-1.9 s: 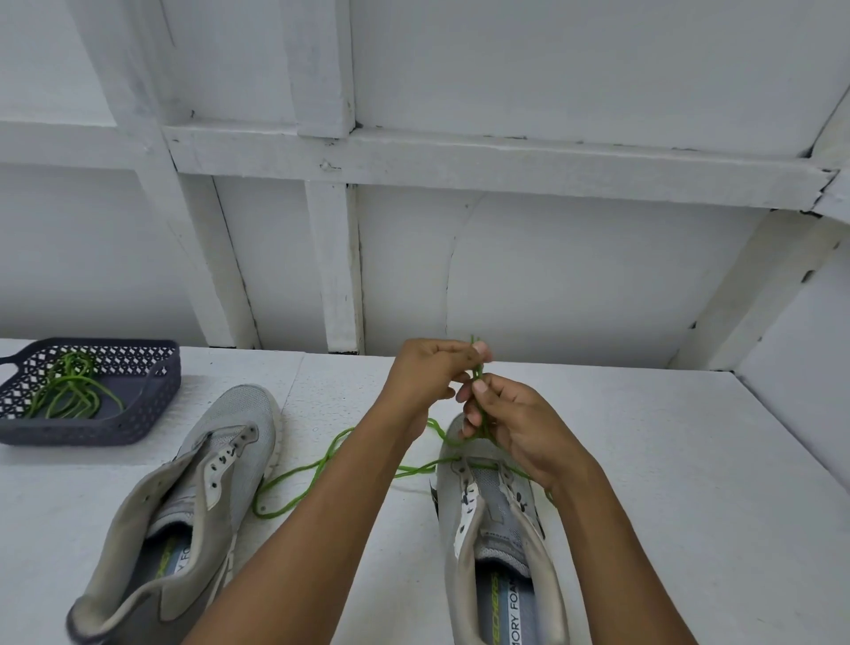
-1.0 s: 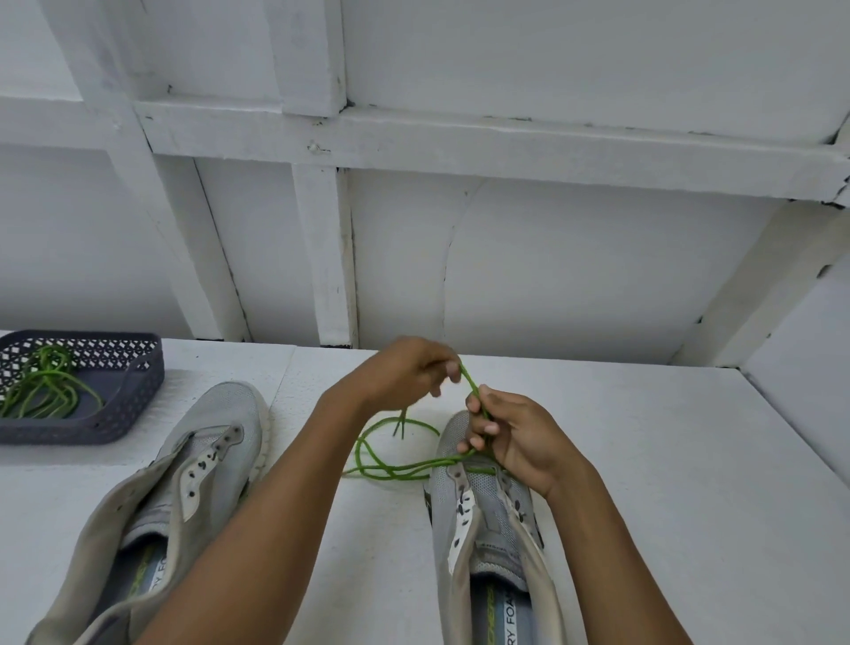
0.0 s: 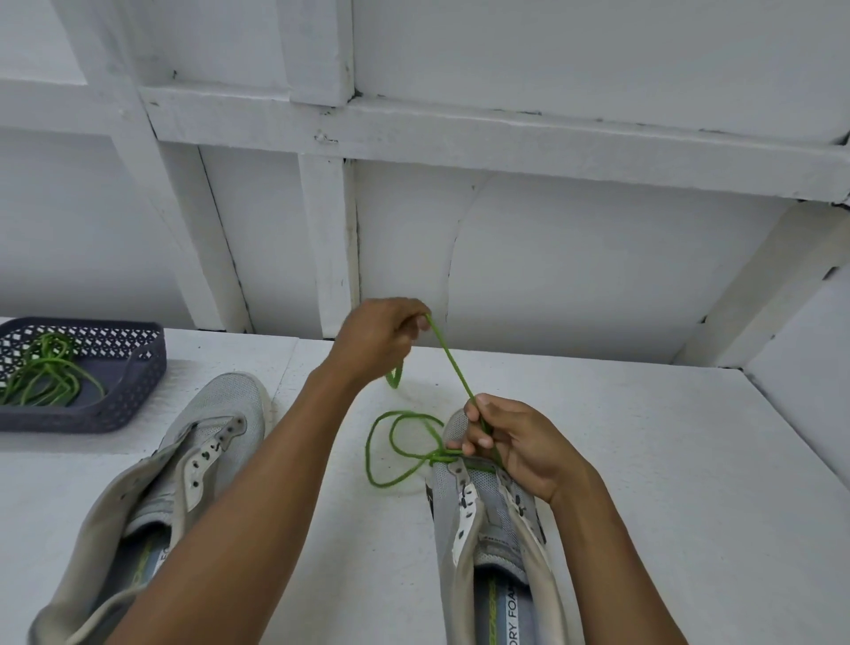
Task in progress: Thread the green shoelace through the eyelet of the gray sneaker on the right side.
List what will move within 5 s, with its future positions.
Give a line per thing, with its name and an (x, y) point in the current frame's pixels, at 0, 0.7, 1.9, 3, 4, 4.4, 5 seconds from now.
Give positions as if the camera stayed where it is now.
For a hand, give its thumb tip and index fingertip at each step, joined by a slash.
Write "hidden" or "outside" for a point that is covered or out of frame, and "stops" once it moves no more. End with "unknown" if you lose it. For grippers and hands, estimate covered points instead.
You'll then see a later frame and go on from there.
green shoelace: (433, 439) (433, 438) (444, 439) (461, 446) (418, 389) (420, 389) (437, 402)
left hand: (403, 319)/(425, 324) (469, 390)/(469, 392) (451, 370)/(451, 376) (470, 402)/(458, 406) (408, 360)/(398, 369) (411, 360)/(403, 369) (463, 425)/(473, 382)
right hand: (476, 398)/(467, 422) (472, 398)/(464, 420) (471, 399)/(462, 422) (467, 410)/(451, 425) (468, 410)/(444, 416) (457, 419)/(443, 420) (530, 369)/(531, 374)

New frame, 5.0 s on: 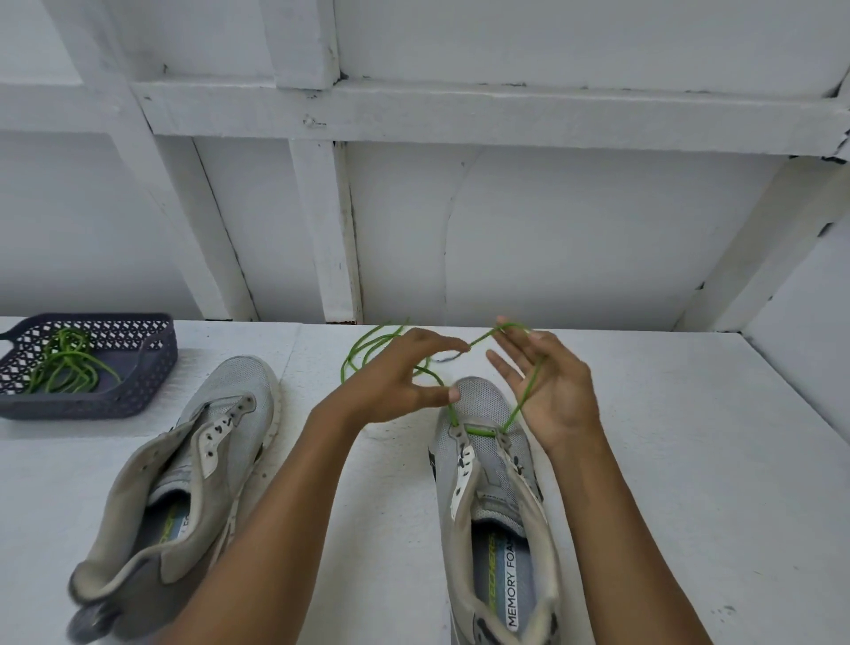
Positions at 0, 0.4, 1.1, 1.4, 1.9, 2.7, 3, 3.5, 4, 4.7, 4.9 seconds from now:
green shoelace: (436, 372) (460, 370) (421, 379) (399, 380) (447, 370) (443, 419) (443, 420) (444, 424) (414, 434) (496, 454) (496, 455)
gray sneaker: (493, 513) (493, 513) (493, 513) (493, 513) (493, 513) (493, 513) (493, 513) (493, 513) (495, 522) (491, 552) (494, 551)
left hand: (461, 393)/(469, 352) (448, 400)/(422, 411) (364, 354)/(361, 337) (349, 358)/(345, 358) (350, 310)/(352, 310) (380, 360)/(371, 374) (393, 342)/(382, 353) (417, 345)/(409, 352) (452, 378)/(469, 377) (470, 446)/(483, 451) (474, 443)/(477, 448)
right hand: (523, 336)/(524, 340) (510, 359)/(520, 366) (443, 359)/(443, 356) (418, 382)/(418, 380) (527, 299)/(534, 304) (529, 389)/(534, 401) (530, 384)/(537, 399) (515, 369)/(519, 386) (479, 437)/(512, 442) (518, 460)/(522, 469) (518, 465)/(514, 469)

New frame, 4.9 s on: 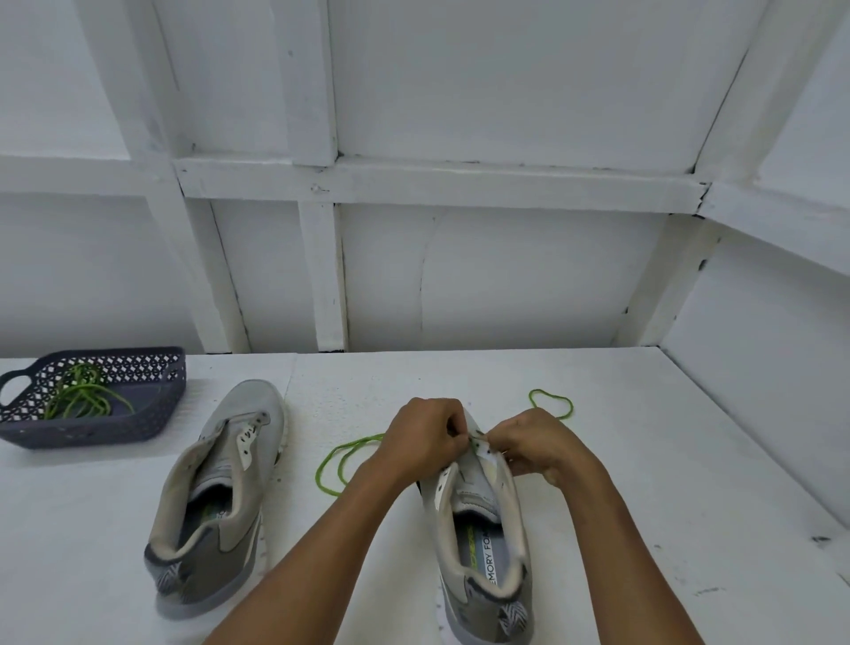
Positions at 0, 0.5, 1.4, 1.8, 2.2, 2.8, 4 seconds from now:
green shoelace: (475, 442) (475, 444) (452, 435) (459, 438) (479, 440) (496, 442) (522, 465)
left hand: (458, 434)/(460, 437) (459, 442)/(460, 443) (399, 380)/(411, 376) (397, 388)/(402, 390) (411, 384)/(414, 386) (431, 417)/(449, 414) (449, 436)/(459, 437)
right hand: (492, 450)/(490, 452) (490, 451)/(487, 455) (486, 435)/(492, 442) (492, 445)/(505, 453) (525, 391)/(534, 405) (492, 421)/(505, 434) (482, 453)/(484, 450)

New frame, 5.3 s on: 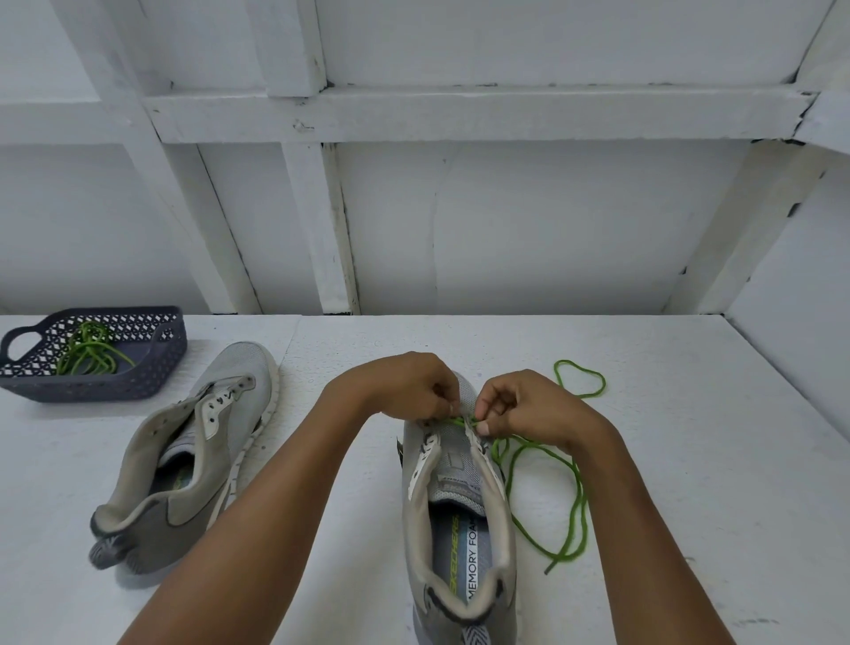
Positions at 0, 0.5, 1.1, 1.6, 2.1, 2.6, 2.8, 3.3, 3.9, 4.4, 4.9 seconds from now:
green shoelace: (518, 446) (520, 447) (521, 450) (521, 452) (519, 457) (530, 445) (523, 438) (520, 456) (518, 466) (517, 472) (462, 416)
left hand: (448, 406)/(456, 411) (446, 411)/(453, 415) (456, 419)/(463, 419) (457, 411)/(462, 417) (427, 401)/(444, 403) (430, 394)/(441, 395) (432, 389)/(432, 397) (426, 416)/(416, 435) (419, 420)/(420, 434) (424, 411)/(416, 433) (360, 331)/(367, 343)
right hand: (485, 435)/(482, 425) (472, 429)/(478, 425) (482, 435)/(479, 430) (476, 425)/(480, 424) (477, 423)/(493, 444) (486, 406)/(485, 406) (488, 379)/(487, 383) (454, 419)/(443, 411) (443, 416)/(435, 416) (437, 426)/(435, 422) (450, 422)/(474, 405)

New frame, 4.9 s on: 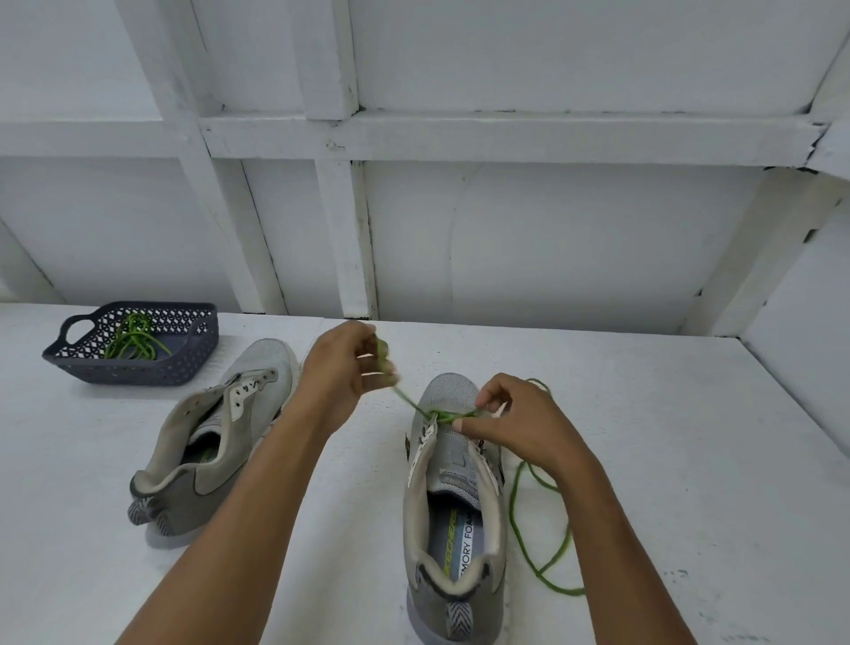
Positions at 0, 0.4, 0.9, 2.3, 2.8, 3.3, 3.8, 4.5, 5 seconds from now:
green shoelace: (465, 416) (471, 414) (481, 420) (456, 420) (454, 422) (417, 425) (429, 426) (461, 426) (463, 427)
left hand: (375, 332)/(380, 343) (409, 401)/(414, 406) (415, 422)/(414, 431) (422, 428)/(415, 429) (401, 436)/(395, 442) (338, 389)/(338, 384) (370, 389)/(358, 386) (451, 417)/(451, 422) (453, 420)/(450, 427)
right hand: (454, 421)/(477, 408) (485, 424)/(506, 448) (510, 393)/(514, 410) (489, 434)/(495, 450) (500, 432)/(506, 446) (455, 413)/(471, 425) (460, 433)/(472, 443) (491, 436)/(482, 443) (492, 437)/(477, 438)

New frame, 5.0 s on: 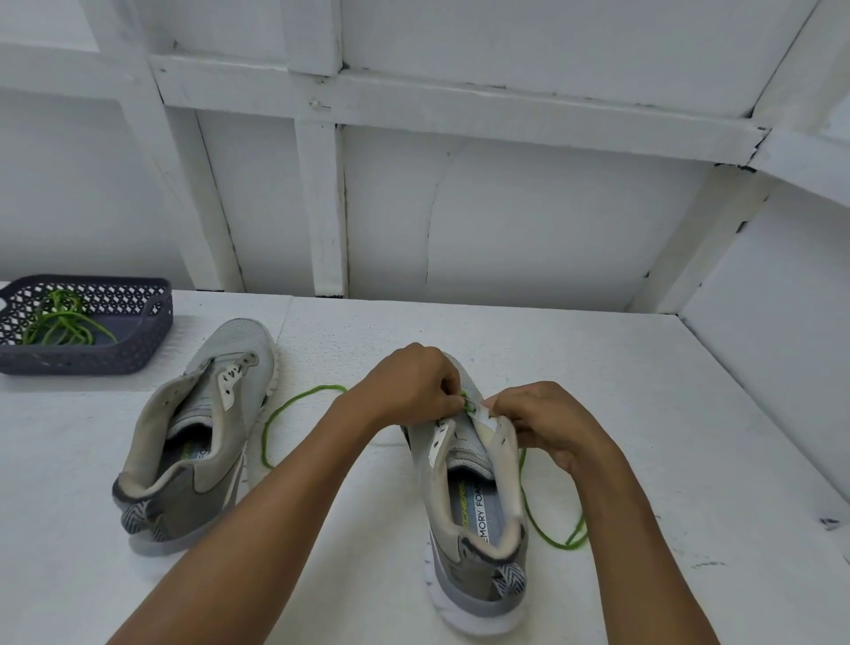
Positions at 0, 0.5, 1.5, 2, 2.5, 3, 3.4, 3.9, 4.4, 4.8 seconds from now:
green shoelace: (466, 403) (473, 407) (468, 401) (484, 405) (508, 413) (534, 421) (526, 446) (537, 470) stops
left hand: (456, 397)/(453, 404) (468, 403)/(466, 406) (399, 340)/(402, 336) (398, 339)/(403, 340) (425, 378)/(425, 374) (427, 373)/(445, 362) (439, 378)/(448, 375) (457, 399)/(456, 398) (456, 396)/(461, 391) (440, 357)/(458, 365)
right hand: (493, 411)/(478, 413) (486, 408)/(480, 411) (489, 393)/(502, 413) (510, 380)/(518, 400) (496, 378)/(509, 397) (529, 361)/(538, 378) (491, 413)/(488, 415) (491, 414)/(485, 414) (495, 417)/(491, 422) (471, 395)/(481, 413)

